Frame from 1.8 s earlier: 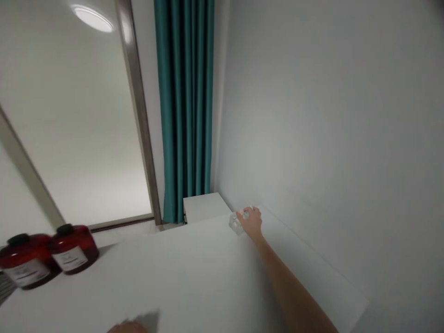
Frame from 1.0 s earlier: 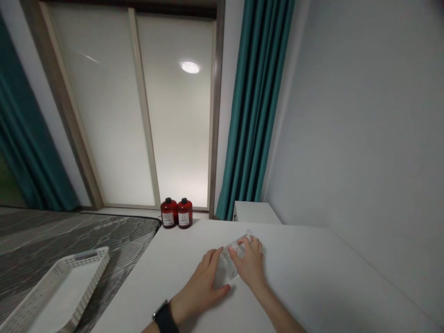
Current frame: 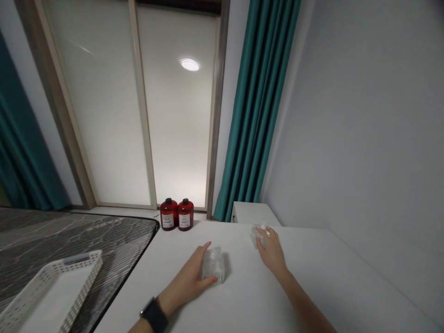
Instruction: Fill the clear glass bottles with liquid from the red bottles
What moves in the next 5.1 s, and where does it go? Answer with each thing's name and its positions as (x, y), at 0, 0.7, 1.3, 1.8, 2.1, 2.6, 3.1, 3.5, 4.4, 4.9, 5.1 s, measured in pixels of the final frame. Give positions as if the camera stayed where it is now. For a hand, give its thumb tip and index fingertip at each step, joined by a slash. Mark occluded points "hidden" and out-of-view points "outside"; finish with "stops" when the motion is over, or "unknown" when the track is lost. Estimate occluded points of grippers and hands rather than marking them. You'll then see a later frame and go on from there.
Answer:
clear square glass bottle: (214, 265) (216, 268) (250, 236) (251, 234) (250, 235) (252, 233) (254, 234) (254, 234) (240, 253) stops
clear square glass bottle: (259, 237) (271, 233) stops
red bottle with white label: (169, 216) (169, 216) (169, 216) (169, 216) (169, 215) (179, 220) (196, 224) (193, 230) (209, 257) (230, 278) (229, 278)
small black bottle cap: (168, 201) (168, 201) (168, 201) (168, 201) hidden hidden hidden (190, 216) (211, 244) (247, 277) (243, 266)
white pump dispenser head: (216, 253) (216, 256) (250, 227) (251, 226) (250, 227) (251, 225) (251, 226) (252, 225) (239, 246) stops
left hand: (212, 278)/(212, 244) (209, 271)/(213, 249) (213, 273)/(219, 264) (193, 239)/(198, 236) (185, 212)/(184, 205) (200, 205)/(194, 204) (214, 211)/(209, 206) (200, 224)/(199, 213) (216, 268)/(212, 241) (234, 292)/(233, 259) (242, 297)/(236, 260)
right hand: (259, 238)/(256, 230) (221, 274)/(217, 254) (252, 243)/(252, 230) (253, 245)/(254, 230) (252, 245)/(253, 230) (254, 246)/(254, 230) (254, 246)/(255, 229) (248, 243)/(254, 232) (255, 254)/(249, 242) (243, 272)/(239, 254) (247, 270)/(243, 252)

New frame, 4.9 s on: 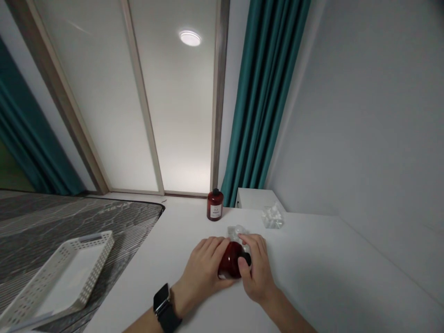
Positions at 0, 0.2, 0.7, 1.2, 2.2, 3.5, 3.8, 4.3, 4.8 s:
red bottle with white label: (230, 259) (230, 259) (231, 269) (228, 269) (221, 257) (219, 255) (217, 251) (208, 242) (208, 242)
small black bottle cap: (246, 260) (243, 250) hidden hidden (242, 253) (240, 251) (247, 240) (266, 231) (260, 237)
left hand: (232, 273)/(232, 242) (239, 279)/(235, 244) (235, 268)/(235, 259) (239, 293)/(231, 255) (231, 274)/(223, 245) (229, 270)/(221, 244) (223, 261)/(218, 240) (208, 246)/(209, 226) (209, 244)/(210, 226)
right hand: (241, 256)/(237, 238) (245, 254)/(241, 236) (246, 252)/(234, 236) (246, 257)/(231, 237) (241, 260)/(235, 246) (241, 254)/(235, 250) (250, 244)/(244, 238) (264, 233)/(261, 229) (261, 239)/(261, 236)

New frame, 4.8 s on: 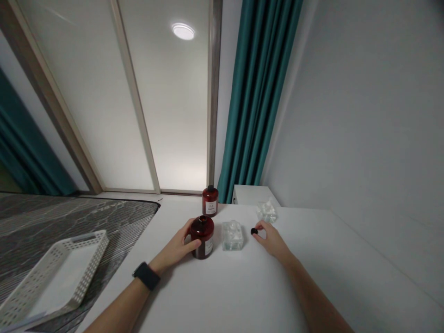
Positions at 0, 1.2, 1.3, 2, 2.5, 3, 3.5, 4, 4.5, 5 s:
clear square glass bottle: (232, 236) (229, 239) (227, 245) (222, 260) (223, 264) (224, 262) (221, 264) stops
red bottle with white label: (202, 238) (203, 234) (203, 234) (204, 227) stops
white pump dispenser head: (233, 226) (231, 230) (229, 234) (224, 249) (224, 253) stops
left hand: (202, 239)/(204, 222) (200, 233)/(199, 218) (201, 232)/(198, 218) (217, 260)/(219, 248) (224, 259)/(232, 244) (225, 261)/(228, 243) (220, 275)/(221, 254) (218, 280)/(218, 247) (219, 283)/(222, 250) (220, 282)/(222, 252)
right hand: (255, 233)/(255, 231) (232, 246)/(235, 218) (231, 252)/(234, 220) (230, 276)/(224, 244) (230, 284)/(225, 252) (228, 288)/(227, 254) (222, 263)/(219, 235) (227, 264)/(219, 234) (223, 267)/(216, 237) (227, 264)/(220, 234)

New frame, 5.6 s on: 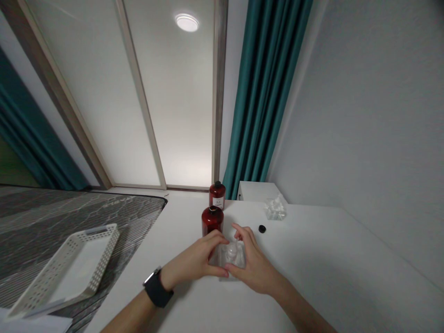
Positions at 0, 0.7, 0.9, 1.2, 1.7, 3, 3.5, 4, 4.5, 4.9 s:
white pump dispenser head: (232, 251) (234, 248) (232, 248) (233, 248) (234, 246) (247, 231) (248, 231) (252, 228) (248, 230) (254, 223)
right hand: (233, 264)/(231, 226) (233, 257)/(228, 237) (235, 257)/(227, 239) (233, 259)/(225, 241) (234, 250)/(226, 239) (247, 227)/(248, 219) (250, 226)/(249, 218) (252, 224)/(252, 216) (246, 229)/(247, 219) (254, 223)/(255, 214)

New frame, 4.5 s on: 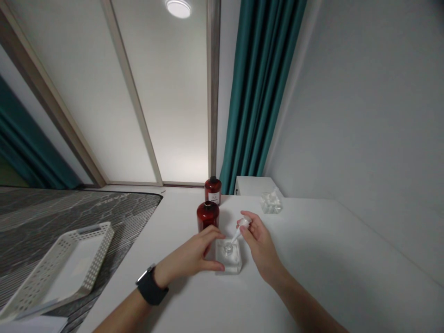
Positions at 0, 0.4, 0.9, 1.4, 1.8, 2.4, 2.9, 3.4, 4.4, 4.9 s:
red bottle with white label: (207, 218) (207, 218) (207, 218) (207, 218) (207, 218) (207, 218) (207, 218) (207, 221) (204, 233) (209, 236)
white pump dispenser head: (243, 225) (250, 218) (272, 222) (271, 225) (271, 226) (267, 227) stops
left hand: (225, 271)/(228, 243) (225, 271)/(228, 243) (225, 268)/(227, 243) (225, 267)/(227, 244) (224, 267)/(227, 244) (225, 270)/(228, 242) (209, 236)/(214, 235) (205, 222)/(201, 204) (211, 233)/(201, 215) (220, 246)/(212, 214)
right hand: (241, 223)/(243, 213) (250, 217)/(251, 209) (269, 222)/(274, 220) (269, 227)/(268, 223) (267, 229)/(265, 217) (241, 259)/(236, 233) (235, 267)/(235, 228) (240, 260)/(239, 226) (239, 260)/(236, 230) (231, 265)/(236, 228)

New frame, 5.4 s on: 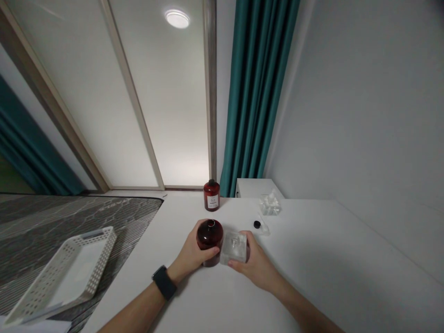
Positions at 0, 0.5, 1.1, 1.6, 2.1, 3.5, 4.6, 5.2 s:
clear square glass bottle: (238, 248) (244, 244) (243, 249) (245, 248) (245, 248) (250, 243) (247, 238) (247, 237)
left hand: (218, 247)/(213, 223) (230, 254)/(217, 224) (220, 257)/(217, 224) (221, 261)/(221, 229) (222, 263)/(221, 230) (225, 261)/(218, 227) (223, 257)/(215, 226) (223, 256)/(215, 224)

